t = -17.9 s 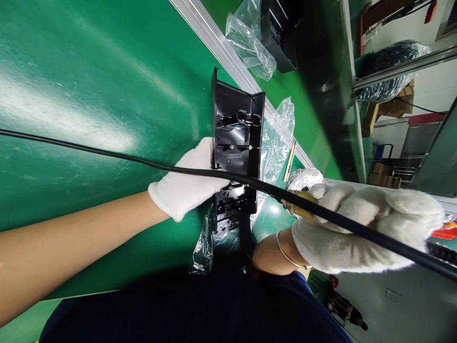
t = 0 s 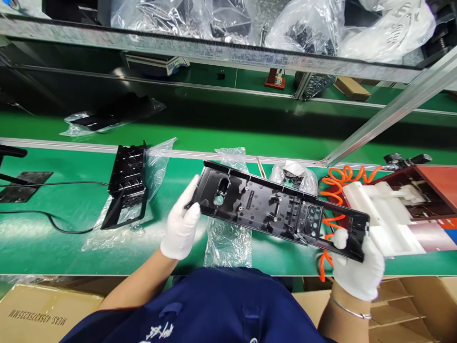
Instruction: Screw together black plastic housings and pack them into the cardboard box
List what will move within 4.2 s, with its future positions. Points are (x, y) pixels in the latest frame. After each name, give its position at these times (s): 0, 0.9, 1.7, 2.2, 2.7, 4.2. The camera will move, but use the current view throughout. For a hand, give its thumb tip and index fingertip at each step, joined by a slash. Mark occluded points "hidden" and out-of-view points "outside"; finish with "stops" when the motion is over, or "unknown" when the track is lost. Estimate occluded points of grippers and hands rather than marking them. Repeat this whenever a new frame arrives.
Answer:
black plastic housing: (275, 210) (267, 212) (259, 212) (253, 211) (259, 211) (212, 206)
left hand: (198, 202)/(196, 177) (191, 198)/(190, 175) (190, 197)/(188, 174) (185, 193)/(185, 178) (181, 193)/(183, 174) (172, 171)/(193, 168)
right hand: (366, 235)/(348, 236) (367, 247)/(351, 239) (371, 249)/(352, 249) (381, 256)/(351, 239) (379, 247)/(353, 244) (260, 260)/(251, 245)

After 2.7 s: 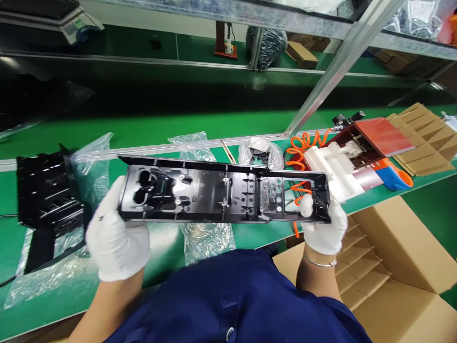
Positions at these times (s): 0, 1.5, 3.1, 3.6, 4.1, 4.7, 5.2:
black plastic housing: (225, 194) (178, 203) (163, 202) (161, 204) (164, 206) (202, 208) (209, 206)
small black plastic button: hidden hidden hidden (266, 167) (251, 174) (197, 162) (186, 159)
left hand: (119, 199)/(120, 175) (110, 175)/(141, 165) (75, 179)/(124, 162) (73, 181)/(125, 162) (69, 184)/(129, 163) (144, 167)/(179, 155) (155, 167)/(185, 159)
right hand: (332, 198)/(313, 201) (242, 239)/(231, 228) (264, 161)/(263, 159) (272, 164)/(268, 164) (246, 175)/(251, 168) (198, 156)/(204, 158) (183, 154)/(188, 150)

